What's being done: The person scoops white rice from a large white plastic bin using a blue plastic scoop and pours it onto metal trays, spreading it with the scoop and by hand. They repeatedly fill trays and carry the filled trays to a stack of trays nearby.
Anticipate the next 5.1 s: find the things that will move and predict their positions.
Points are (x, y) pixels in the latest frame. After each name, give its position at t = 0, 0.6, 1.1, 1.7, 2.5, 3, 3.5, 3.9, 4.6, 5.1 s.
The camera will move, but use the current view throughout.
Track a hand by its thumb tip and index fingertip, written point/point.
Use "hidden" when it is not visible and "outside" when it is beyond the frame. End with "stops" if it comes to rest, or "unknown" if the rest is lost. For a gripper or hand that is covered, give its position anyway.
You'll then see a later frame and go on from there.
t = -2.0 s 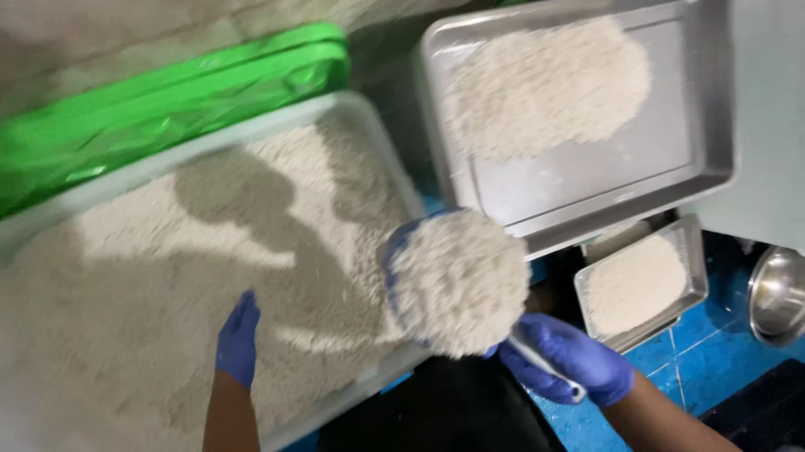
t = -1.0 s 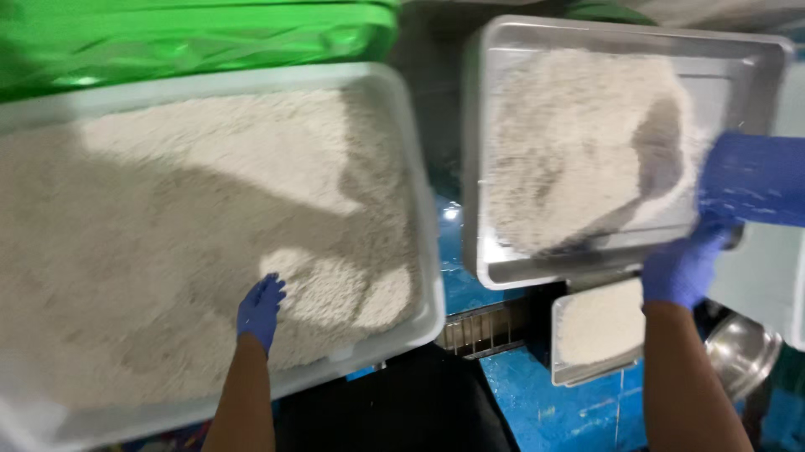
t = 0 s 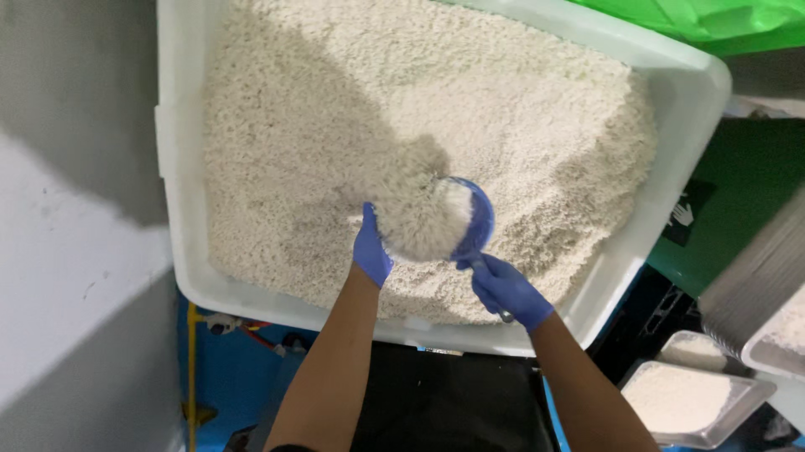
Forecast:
blue plastic scoop: (450, 222) (470, 245) outside outside (475, 212) stops
rectangular metal tray: (780, 329) (780, 329) (780, 329) (780, 329) (780, 329) outside outside outside outside outside
left hand: (367, 200)/(394, 195) (384, 223)/(364, 196) (465, 243)/(459, 236) (463, 266)/(461, 258) (468, 206)/(453, 185) (637, 210)/(611, 195) (656, 202)/(624, 199) (698, 235)/(650, 233) (761, 370)/(704, 343) (729, 412)/(699, 392)
right hand: (469, 260)/(455, 262) (496, 303)/(481, 305) outside (759, 348)/(774, 349) (668, 405)/(658, 387) outside outside outside outside outside

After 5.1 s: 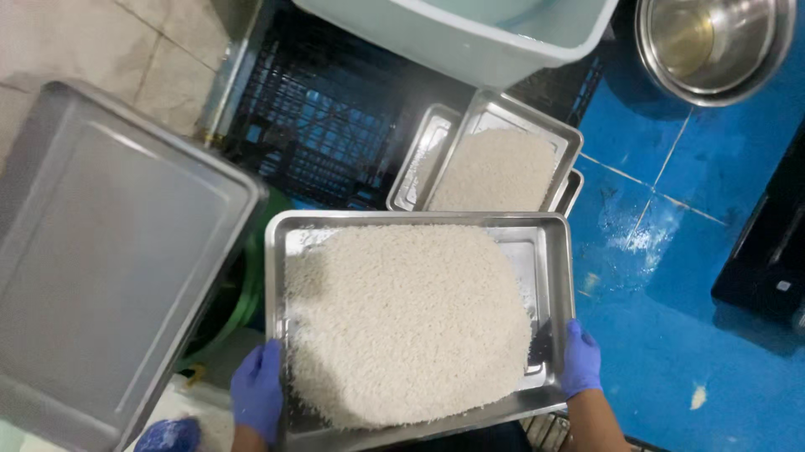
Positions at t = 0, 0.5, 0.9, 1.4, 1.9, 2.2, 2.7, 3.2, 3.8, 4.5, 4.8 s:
blue plastic scoop: (169, 437) (169, 437) (169, 437) (169, 437) (169, 437) (169, 437) (169, 437) (169, 437) (169, 437) (129, 423) (99, 376)
rectangular metal tray: (419, 326) (492, 191) (495, 178) (487, 179) (474, 179) (475, 183) (478, 184) (431, 227) stops
left hand: (271, 346)/(275, 347) (397, 169)/(386, 179) (400, 171)/(395, 163) (414, 241)/(392, 237) (419, 257)/(415, 260) (421, 258)/(415, 262) (419, 255)/(414, 254) (404, 321)/(393, 310) outside/(269, 447) outside outside
right hand: (577, 318)/(569, 323) (586, 235)/(566, 233) (560, 224)/(557, 228) (537, 249)/(542, 246) (517, 267)/(535, 248) (522, 266)/(539, 245) (527, 263)/(537, 252) (468, 313)/(467, 285) outside/(207, 441) (167, 433)/(179, 411) (150, 384)/(148, 374)

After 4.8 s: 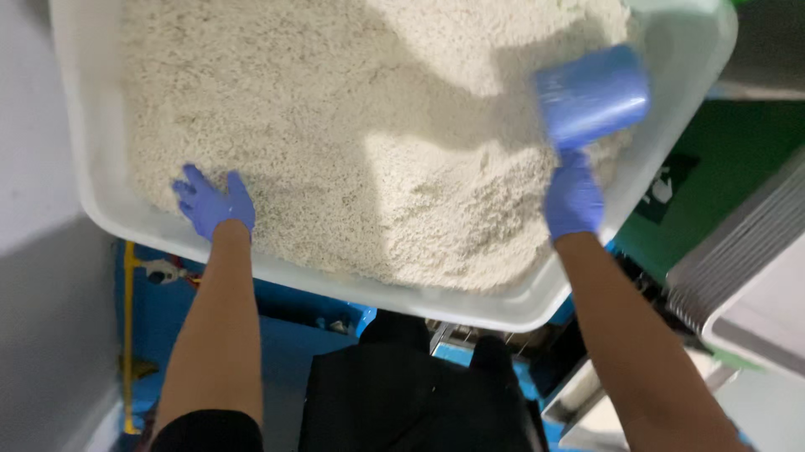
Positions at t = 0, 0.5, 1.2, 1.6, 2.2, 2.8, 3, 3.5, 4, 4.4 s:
blue plastic scoop: (591, 98) (437, 197) (406, 217) (481, 272) outside outside outside (446, 144) (396, 176) (426, 247)
left hand: (235, 175)/(186, 167) (320, 197)/(305, 194) (339, 172)/(360, 174) (351, 154)/(354, 148) (464, 213)/(466, 212) (401, 196)/(402, 186) (330, 158)/(324, 144) (306, 111)/(277, 98) (356, 157)/(345, 149) (357, 167)/(380, 169)
right hand: (553, 164)/(558, 151) (414, 227)/(427, 235) (469, 256)/(438, 287) (627, 353)/(550, 362) outside outside outside (400, 168)/(418, 160) (416, 207)/(400, 233) (516, 315)/(466, 334)

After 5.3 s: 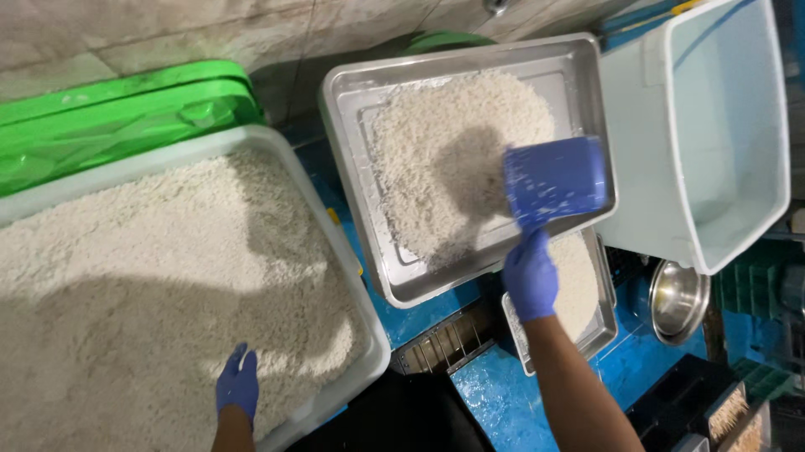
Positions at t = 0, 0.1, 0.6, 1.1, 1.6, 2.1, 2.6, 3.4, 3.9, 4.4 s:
blue plastic scoop: (555, 180) (565, 172) (567, 156) (332, 259) (295, 342) (260, 351) (358, 285) (530, 178) (272, 281) (237, 330)
left hand: (253, 347)/(245, 340) (249, 345)/(244, 338) (196, 384)/(198, 380) (240, 393)/(205, 410) (235, 379)/(258, 358) (177, 382)/(204, 363) (223, 332)/(244, 327) (236, 339)/(252, 335) (177, 377)/(197, 358) (187, 321)/(167, 311)
right hand: (518, 245)/(533, 228) (529, 231)/(543, 221) (536, 226)/(573, 209) (349, 305)/(346, 287) (314, 371)/(324, 370) (292, 395)/(298, 392) (413, 360)/(391, 348) (474, 271)/(469, 271) (290, 358)/(306, 311) (505, 301)/(508, 292)

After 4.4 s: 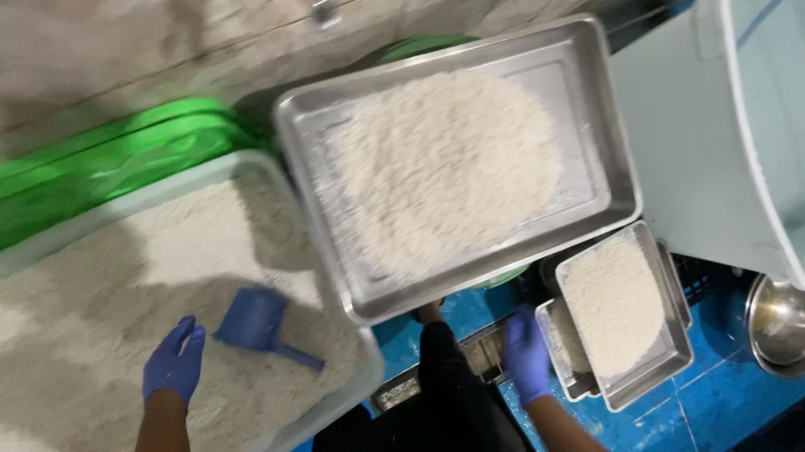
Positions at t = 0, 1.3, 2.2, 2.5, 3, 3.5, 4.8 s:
rectangular metal tray: (459, 167) (478, 212) (599, 382) (608, 384) (623, 323) (623, 320) (634, 324)
left hand: (200, 330)/(188, 321) (275, 278)/(273, 279) (468, 431)/(470, 438) (512, 404)/(508, 411) (548, 359)/(543, 363) (548, 370)/(544, 367) (381, 431)/(394, 418)
right hand: (512, 319)/(517, 308) (662, 213)/(654, 228) (742, 376)/(736, 386) (717, 385)/(707, 385) (701, 304)/(703, 307) (697, 342)/(700, 346) (415, 408)/(414, 397)

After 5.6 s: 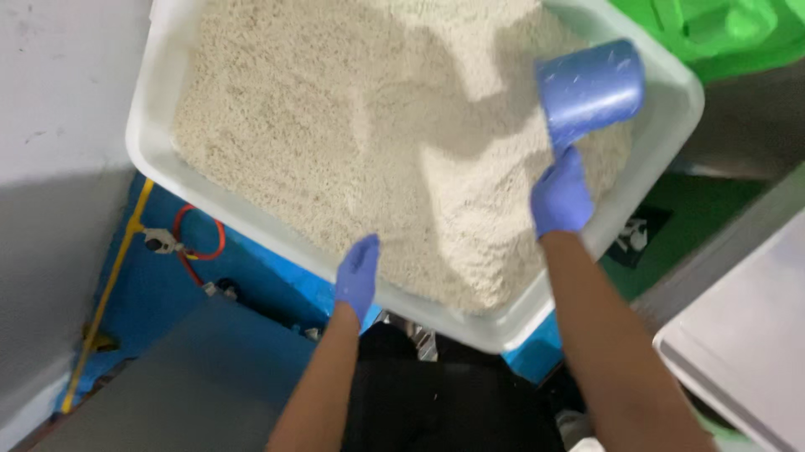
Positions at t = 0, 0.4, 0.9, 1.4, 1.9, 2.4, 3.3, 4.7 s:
blue plastic scoop: (590, 93) (481, 191) (420, 219) (393, 231) (459, 282) outside outside (375, 195)
left hand: (375, 247)/(375, 237) (298, 160)/(258, 140) (324, 178)/(317, 182) (344, 200)/(352, 198) (372, 176)/(374, 167) (406, 221)/(402, 222) (407, 195)/(401, 193) (340, 164)/(343, 164)
right hand: (551, 162)/(566, 148) (461, 237)/(479, 228) (382, 250)/(387, 264) (412, 275)/(392, 285) (512, 367)/(467, 367) outside/(792, 423) outside (391, 239)/(368, 252)

